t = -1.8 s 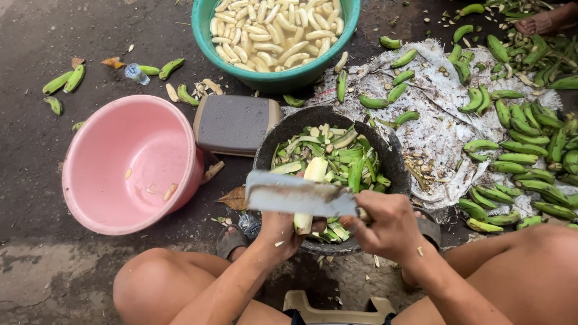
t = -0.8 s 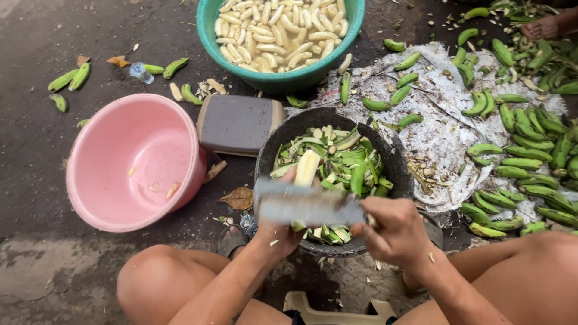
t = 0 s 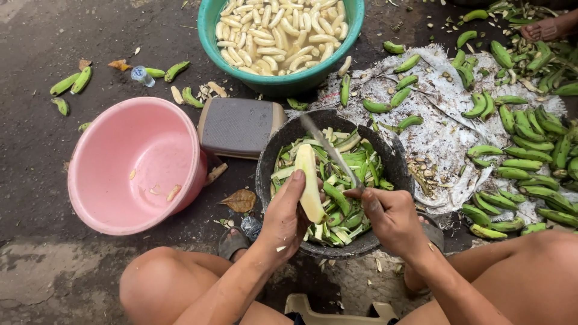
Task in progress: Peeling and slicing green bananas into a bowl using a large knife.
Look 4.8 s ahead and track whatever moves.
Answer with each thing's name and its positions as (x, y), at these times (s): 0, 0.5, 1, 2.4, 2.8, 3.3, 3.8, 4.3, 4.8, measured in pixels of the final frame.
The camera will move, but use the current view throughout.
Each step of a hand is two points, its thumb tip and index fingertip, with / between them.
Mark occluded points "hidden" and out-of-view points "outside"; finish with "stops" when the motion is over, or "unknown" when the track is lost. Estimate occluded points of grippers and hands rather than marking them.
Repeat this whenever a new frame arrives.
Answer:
large knife: (332, 153) (304, 202) (341, 140) (407, 115) (425, 103) (425, 113) (399, 122) (432, 118) (502, 117)
peeled banana: (309, 183) (302, 192) (304, 172) hidden hidden hidden hidden hidden hidden
green banana: (338, 199) (338, 199) (338, 199) (338, 199) (338, 199) (338, 199) (338, 199) (344, 203) (348, 165)
left hand: (298, 174)/(317, 172) (286, 170)/(314, 169) (300, 169)/(287, 161) (319, 179)/(299, 158) (315, 189)/(304, 180) (327, 183)/(330, 179) (321, 190)/(320, 190) (349, 216)/(345, 199) (362, 174)/(342, 136)
right hand: (369, 191)/(349, 211) (340, 221)/(363, 232) (370, 173)/(359, 223) (430, 164)/(384, 181) (444, 161)/(391, 173) (441, 162)/(392, 173) (425, 180)/(372, 196) (450, 185)/(382, 189) (440, 206)/(420, 173)

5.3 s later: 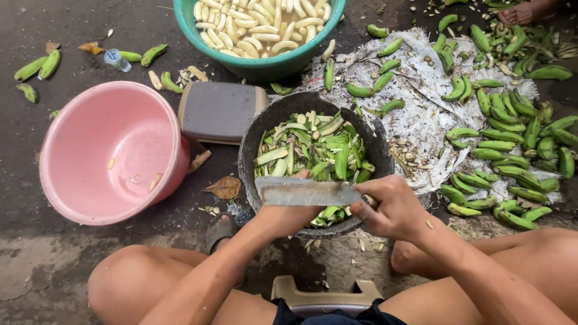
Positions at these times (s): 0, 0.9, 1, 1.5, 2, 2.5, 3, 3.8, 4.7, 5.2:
large knife: (312, 193) (352, 166) (345, 180) (332, 200) (321, 178) (316, 175) (321, 172) (371, 113) (334, 139) (329, 188)
green banana: (313, 140) (289, 151) (274, 152) (252, 165) (275, 160) (283, 159) (295, 152) (353, 169) (318, 183) (251, 156)
left hand: (326, 198)/(319, 182) (286, 158)/(302, 142) (275, 155)/(297, 147) (302, 178)/(291, 155) (282, 155)/(298, 149) (266, 146)/(287, 141) (271, 140)/(294, 135) (342, 182)/(333, 153) (320, 176)/(321, 165) (295, 161)/(286, 141)
right hand: (346, 208)/(371, 214) (382, 196)/(343, 229) (377, 211)/(339, 240) (356, 228)/(334, 253) (354, 206)/(344, 226) (344, 191)/(338, 224) (358, 187)/(344, 222) (344, 178)/(346, 183) (363, 161)/(348, 201) (359, 214)/(335, 250)

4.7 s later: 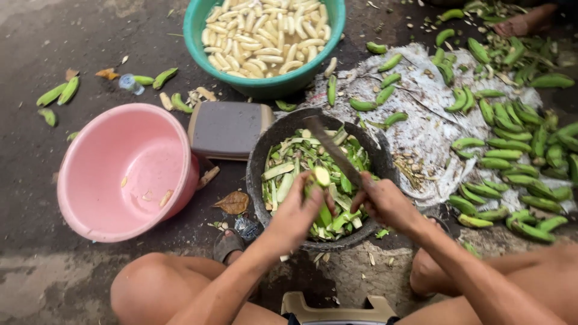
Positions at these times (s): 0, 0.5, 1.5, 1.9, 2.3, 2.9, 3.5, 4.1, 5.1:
large knife: (336, 153) (333, 201) (328, 191) (334, 196) (329, 188) (350, 137) (333, 157) (410, 97) (314, 201)
green banana: (320, 195) (281, 169) (273, 164) (282, 169) (278, 163) (338, 197) (337, 201) (331, 177) (306, 182)
left hand: (323, 190)/(325, 179) (299, 175)/(290, 157) (284, 168)/(281, 152) (289, 171)/(292, 158) (276, 161)/(281, 152) (346, 190)/(332, 174) (344, 198)/(334, 182) (323, 179)/(318, 156) (296, 154)/(324, 165)
right hand: (366, 174)/(353, 214) (363, 226)/(342, 263) (361, 209)/(362, 249) (372, 208)/(381, 236) (362, 208)/(350, 255) (336, 201)/(339, 191) (337, 197)/(349, 212) (362, 161)/(361, 171) (343, 215)/(365, 226)

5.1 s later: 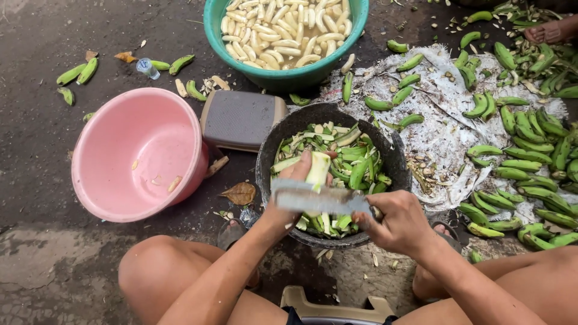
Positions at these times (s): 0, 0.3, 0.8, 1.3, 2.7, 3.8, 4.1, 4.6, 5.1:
large knife: (323, 199) (327, 188) (325, 205) (369, 132) (323, 188) (337, 187) (337, 187) (330, 186) (326, 176)
green banana: (317, 179) (316, 189) (322, 186) (320, 198) (290, 171) (298, 160) (296, 162) (298, 163) (303, 158)
left hand: (309, 150)/(337, 163) (309, 156)/(330, 178) (312, 169)/(328, 178) (315, 168)/(340, 178) (304, 170)/(308, 157) (309, 163)/(309, 146) (313, 167)/(306, 150) (304, 162)/(308, 152) (277, 150)/(299, 147)
right hand: (353, 214)/(374, 227) (355, 205)/(381, 213) (360, 222)/(385, 225) (393, 158)/(395, 196) (347, 221)/(340, 250) (369, 216)/(348, 249) (370, 218)/(358, 255) (357, 219)/(343, 252) (352, 201)/(340, 244)

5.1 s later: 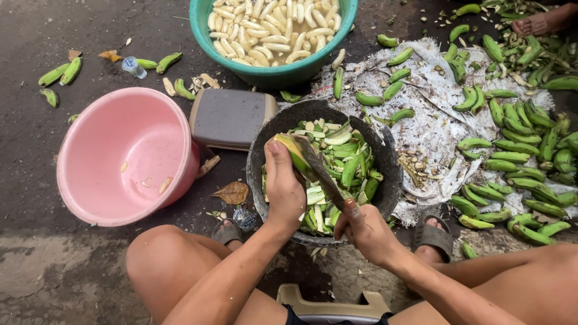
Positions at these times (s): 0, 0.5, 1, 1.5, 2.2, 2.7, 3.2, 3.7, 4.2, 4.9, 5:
large knife: (321, 172) (316, 172) (368, 120) (359, 130) (338, 128) (340, 134) (343, 143) (336, 142) (363, 133) (399, 119) (401, 113)
green banana: (296, 155) (296, 157) (346, 175) (350, 180) (296, 147) (304, 153) (342, 189) (331, 188) (323, 181) (337, 183) (330, 180)
left hand: (270, 147)/(293, 144) (268, 135)/(293, 139) (353, 176)/(335, 156) (351, 188)/(344, 164) (289, 143)/(281, 140) (296, 150)/(288, 143) (347, 197)/(351, 198) (338, 199)/(340, 187) (322, 167)/(303, 170) (330, 180)/(328, 171) (321, 177)/(345, 178)
right hand: (347, 197)/(335, 241) (350, 188)/(355, 224) (343, 190)/(346, 181) (345, 186)/(352, 196) (350, 169)/(365, 195) (356, 160)/(358, 200) (352, 180)/(370, 202) (367, 171)/(385, 200) (339, 195)/(340, 186) (352, 183)/(344, 181) (355, 177)/(346, 180)

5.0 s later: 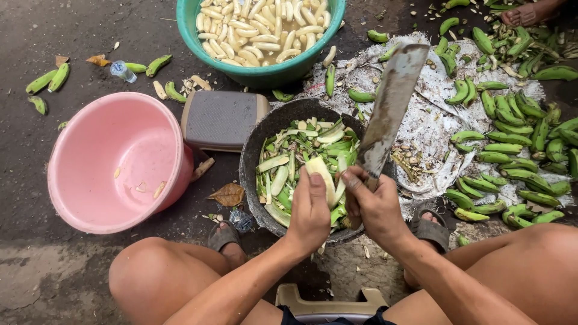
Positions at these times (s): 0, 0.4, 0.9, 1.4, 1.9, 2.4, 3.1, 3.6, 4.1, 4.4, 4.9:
large knife: (390, 110) (366, 140) (282, 206) (343, 131) (380, 103) (411, 102) (363, 134) (316, 186) (357, 150) (343, 171) (327, 178)
green banana: (321, 181) (289, 165) (294, 172) (307, 180) hidden hidden hidden hidden hidden hidden hidden
green banana with dark spots: hidden hidden hidden hidden hidden hidden (311, 170) (325, 193) (314, 164) (319, 187) (322, 194)
left hand: (311, 178)/(336, 178) (267, 151)/(295, 154) (275, 152)/(298, 164) (298, 155)/(318, 163) (270, 122)/(287, 122) (310, 214)/(311, 215) (338, 194)/(324, 187) (338, 218)/(319, 210) (318, 178)/(302, 168) (337, 209)/(330, 188) (330, 218)/(334, 208)
right hand: (347, 177)/(337, 179) (341, 163)/(353, 173) (315, 220)/(342, 219) (364, 160)/(353, 202) (401, 146)/(361, 174) (428, 142)/(379, 168) (391, 166)/(360, 192) (350, 197)/(363, 221) (383, 180)/(348, 206) (373, 195)/(344, 214) (360, 197)/(348, 219)

